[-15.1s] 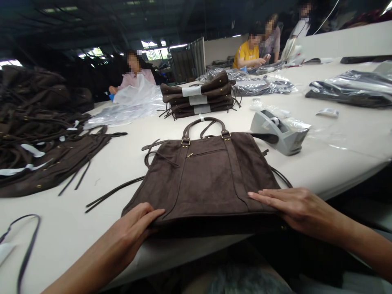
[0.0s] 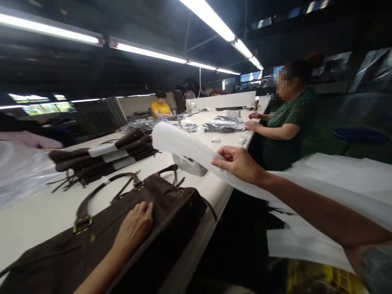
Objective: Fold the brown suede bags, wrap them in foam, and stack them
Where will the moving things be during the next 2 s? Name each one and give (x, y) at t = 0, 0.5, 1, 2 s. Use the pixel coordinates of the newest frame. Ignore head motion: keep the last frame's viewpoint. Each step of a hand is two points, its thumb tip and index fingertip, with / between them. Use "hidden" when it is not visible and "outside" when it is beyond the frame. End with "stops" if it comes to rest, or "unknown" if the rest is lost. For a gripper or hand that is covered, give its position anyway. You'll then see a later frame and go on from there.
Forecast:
brown suede handbag: (116, 237) (115, 242) (109, 266) (109, 279)
white foam strip: (245, 181) (217, 194) (207, 181) (196, 210)
left hand: (147, 214)/(150, 205) (149, 214)/(153, 204) (151, 215)/(154, 207) outside
right hand: (213, 162)/(217, 163) (197, 159)/(203, 162) (177, 229)/(168, 206) (193, 233)/(178, 232)

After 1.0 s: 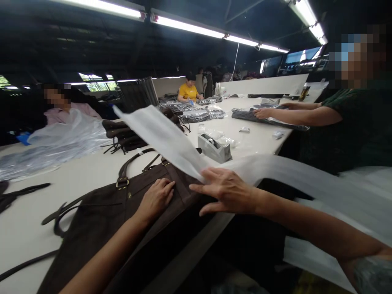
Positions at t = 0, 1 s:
brown suede handbag: (138, 220) (138, 231)
white foam strip: (236, 170) (216, 196)
left hand: (173, 189)/(176, 183) outside/(140, 261)
right hand: (199, 209)/(192, 186) (210, 216)/(196, 211)

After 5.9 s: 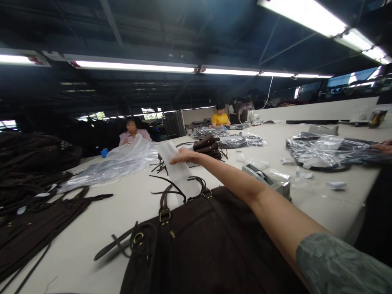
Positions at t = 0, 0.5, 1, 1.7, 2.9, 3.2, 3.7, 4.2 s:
brown suede handbag: hidden (192, 256) (197, 263) (200, 273) (196, 247) stops
white foam strip: (175, 163) (199, 232) (206, 240) (210, 240) (215, 272) (214, 268) (211, 258) (214, 258)
right hand: (170, 165)/(172, 162) (212, 243)/(208, 237) (224, 283)/(227, 283) outside unknown

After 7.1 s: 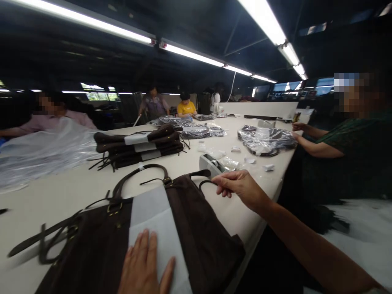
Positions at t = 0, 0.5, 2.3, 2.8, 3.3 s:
piece of clear tape: (209, 180) (154, 220) (159, 214) stops
piece of clear tape: hidden hidden (224, 167) (234, 170) (226, 182)
right hand: (214, 182)/(212, 186) (156, 212)/(156, 214) (223, 166)/(226, 171) (237, 171)/(238, 176) (227, 181)/(226, 186)

